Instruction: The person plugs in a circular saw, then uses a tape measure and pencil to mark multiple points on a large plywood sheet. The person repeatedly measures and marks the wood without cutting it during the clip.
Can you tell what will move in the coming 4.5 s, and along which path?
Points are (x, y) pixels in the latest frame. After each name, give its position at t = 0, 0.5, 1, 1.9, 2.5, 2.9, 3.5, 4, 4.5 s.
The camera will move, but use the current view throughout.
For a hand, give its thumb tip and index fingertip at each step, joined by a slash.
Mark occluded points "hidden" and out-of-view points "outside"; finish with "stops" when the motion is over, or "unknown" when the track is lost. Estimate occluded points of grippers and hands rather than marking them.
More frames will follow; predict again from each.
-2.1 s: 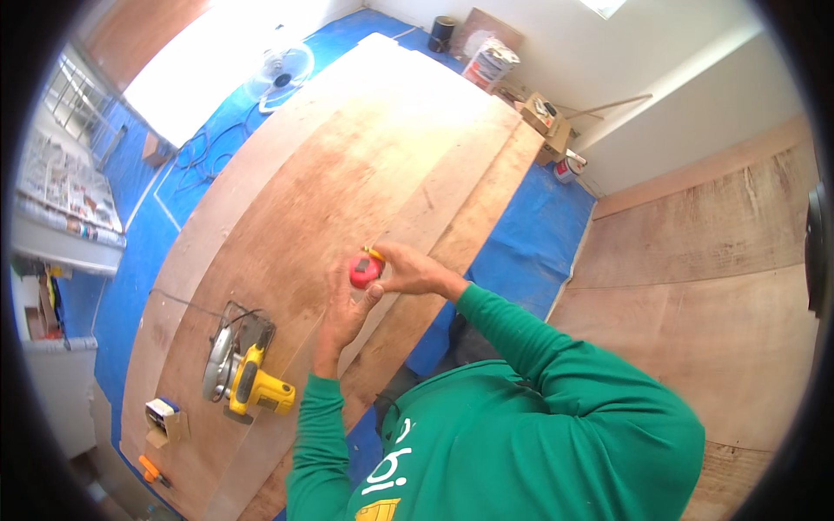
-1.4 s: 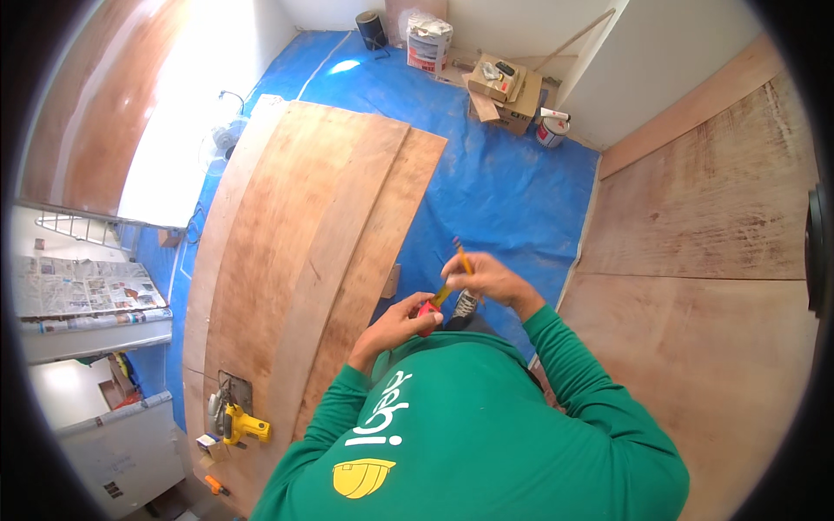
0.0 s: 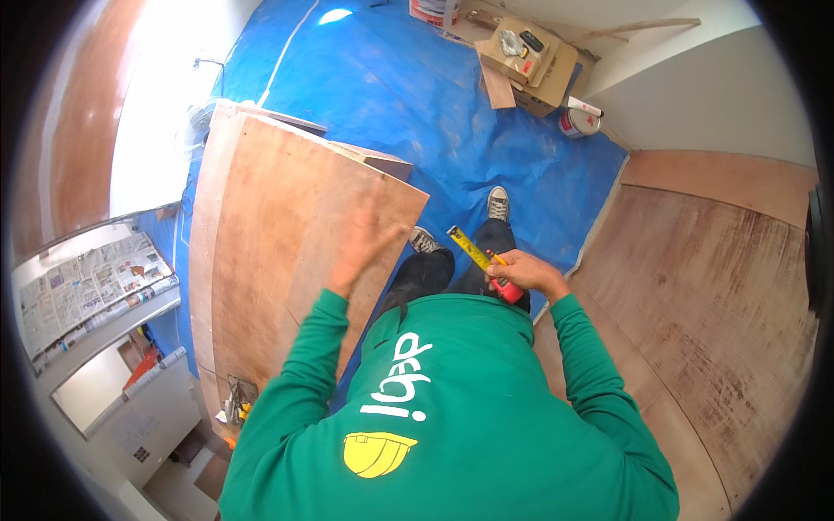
red tape measure: (507, 288) (482, 250) (484, 220) (358, 336) (363, 309) (398, 269) (327, 266) (312, 260) (303, 262)
yellow pencil: (499, 259) (473, 224) (425, 255) (339, 312) (347, 279) (380, 243) hidden hidden hidden
yellow circular saw: (237, 406) (237, 406) (237, 406) (246, 405) (238, 409) (267, 366) (279, 360) (265, 365) (260, 363)
left hand: (404, 226)/(380, 183) (372, 209)/(332, 161) (391, 204)/(343, 167) (258, 411)/(247, 405) (251, 428)/(245, 420) (279, 399)/(279, 400) (294, 394)/(296, 394) (286, 385)/(288, 386) (279, 385)/(282, 383)
right hand: (487, 270)/(487, 281) (471, 230)/(475, 235) (465, 206)/(472, 214) (339, 322)/(347, 328) (344, 288)/(350, 296) (375, 257)/(386, 268) (314, 264)/(321, 263) (300, 268)/(308, 260) (294, 271)/(300, 265)

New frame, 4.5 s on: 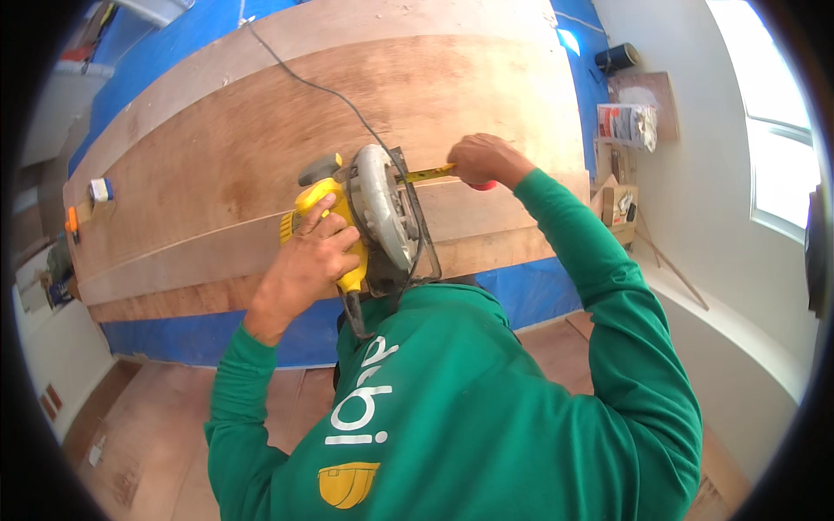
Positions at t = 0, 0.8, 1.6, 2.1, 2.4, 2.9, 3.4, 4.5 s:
red tape measure: (481, 177) (464, 166) (457, 165) (450, 164) stops
yellow circular saw: (362, 219) (374, 204) (384, 204) stops
left hand: (342, 265)/(349, 266) (334, 245)/(349, 243) (336, 245)/(344, 243) stops
right hand: (458, 169)/(466, 171) (445, 166)/(447, 164) stops

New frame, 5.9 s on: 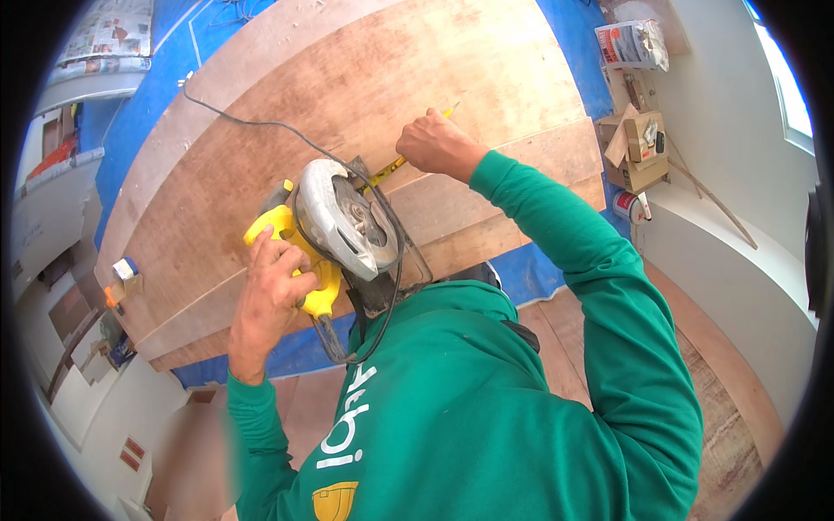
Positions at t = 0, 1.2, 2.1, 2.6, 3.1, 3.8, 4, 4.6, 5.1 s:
red tape measure: (420, 152) (426, 163) (445, 155) stops
yellow pencil: (446, 113) (457, 119) (467, 121) (469, 129) (464, 127) (457, 140) (456, 144) stops
yellow circular saw: (331, 237) (331, 261) (323, 274) (309, 270) stops
left hand: (304, 287)/(308, 287) (272, 307)/(299, 242) (317, 231)/(315, 216) (328, 284)/(306, 272) (340, 274)/(311, 266) stops
right hand: (412, 148)/(420, 151) (415, 156)/(425, 161) (435, 152)/(440, 156) (441, 153)/(448, 159) (440, 151)/(447, 157) (440, 154)/(449, 160) (440, 154)/(449, 160) (438, 156)/(447, 162) (435, 155)/(441, 161)

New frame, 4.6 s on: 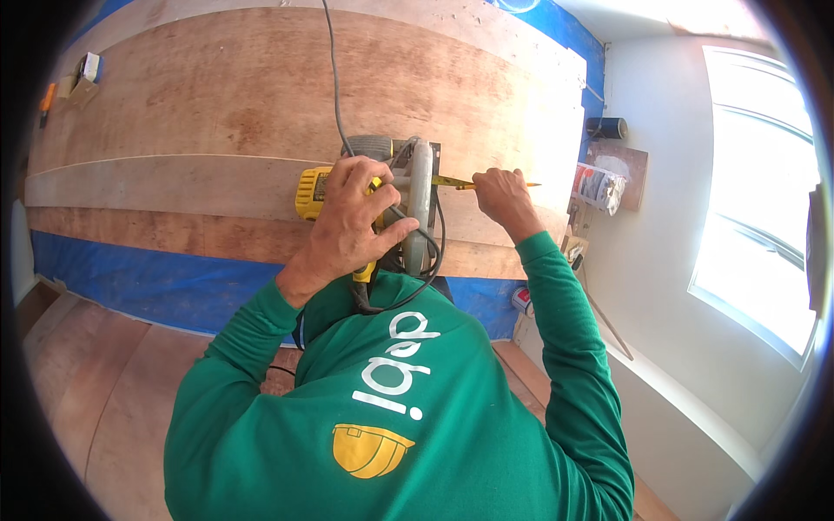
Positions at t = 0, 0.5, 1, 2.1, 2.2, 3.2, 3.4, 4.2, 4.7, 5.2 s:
red tape measure: (494, 191) (493, 191) (487, 196) (487, 198) (488, 197) (490, 194) (491, 193) (509, 258) (536, 314) (501, 303)
yellow pencil: (499, 186) (498, 185) (493, 191) (492, 194) (492, 194) (495, 193) (496, 192) (520, 235) (552, 300) (524, 294)
left hand: (414, 227)/(391, 204) (411, 227)/(390, 204) (405, 222)/(386, 203) (406, 225)/(387, 204) (407, 224)/(387, 203) (410, 225)/(390, 202) (410, 225)/(388, 202) (375, 208)/(362, 180) (505, 278)/(495, 255) (518, 288)/(515, 293)
right hand: (483, 185)/(484, 193) (483, 184)/(483, 190) (477, 187)/(477, 193) (477, 189)/(475, 192) (478, 188)/(475, 191) (481, 187)/(480, 191) (481, 186)/(480, 190) (516, 233)/(512, 240) (545, 296)/(534, 298) (518, 297)/(511, 298)

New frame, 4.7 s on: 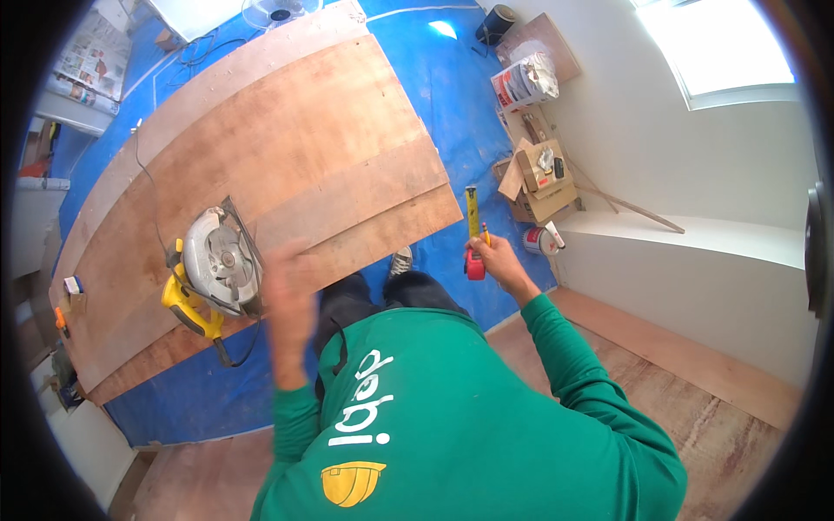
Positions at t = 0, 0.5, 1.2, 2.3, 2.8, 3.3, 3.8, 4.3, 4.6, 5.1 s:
red tape measure: (476, 264) (422, 277) (436, 268) (443, 237) (443, 236) (441, 246) (444, 245) stops
yellow pencil: (486, 237) (445, 253) (425, 160) (440, 175) (425, 198) (419, 187) (422, 181) (425, 177) (425, 183) (423, 184)
long pale plywood strip: (274, 232) (274, 232) (282, 238) (317, 198) (376, 172) stops
left hand: (305, 270)/(296, 253) (430, 251)/(436, 256) (436, 250)/(437, 254) (441, 230)/(438, 231) (441, 228)/(438, 233) (442, 234)/(441, 240) stops
right hand: (470, 239)/(464, 248) (434, 260)/(436, 264) (439, 187)/(410, 139) (445, 187)/(431, 181) (433, 198)/(423, 200) (430, 192)/(424, 188) (434, 190)/(426, 187) (436, 189)/(429, 186) (436, 191)/(426, 189) (434, 192)/(424, 191)

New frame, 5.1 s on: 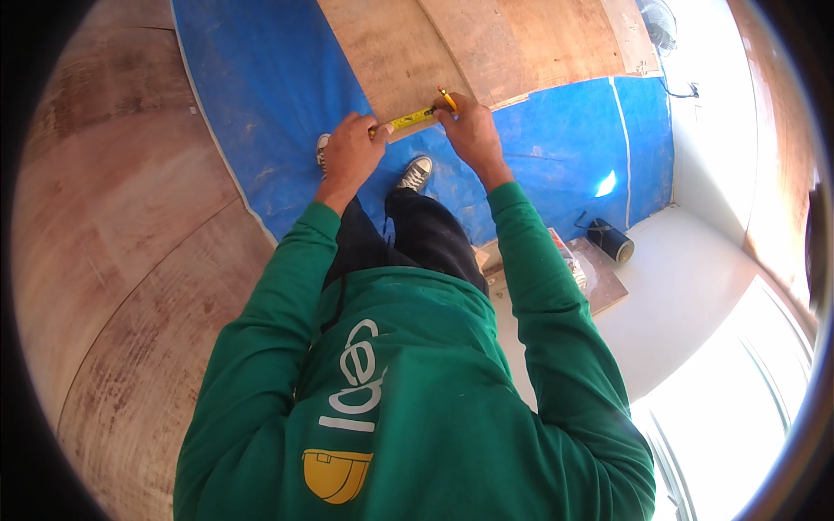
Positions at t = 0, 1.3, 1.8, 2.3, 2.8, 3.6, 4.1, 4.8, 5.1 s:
red tape measure: (367, 135) (299, 10) outside outside outside outside outside stops
yellow pencil: (450, 100) (497, 15) (467, 5) (477, 9) (533, 37) outside outside outside outside
left hand: (390, 127)/(374, 132) outside outside outside outside outside stops
right hand: (440, 112)/(440, 103) (477, 5)/(472, 27) outside/(443, 7) outside/(454, 10) (517, 18)/(504, 30) outside outside outside outside

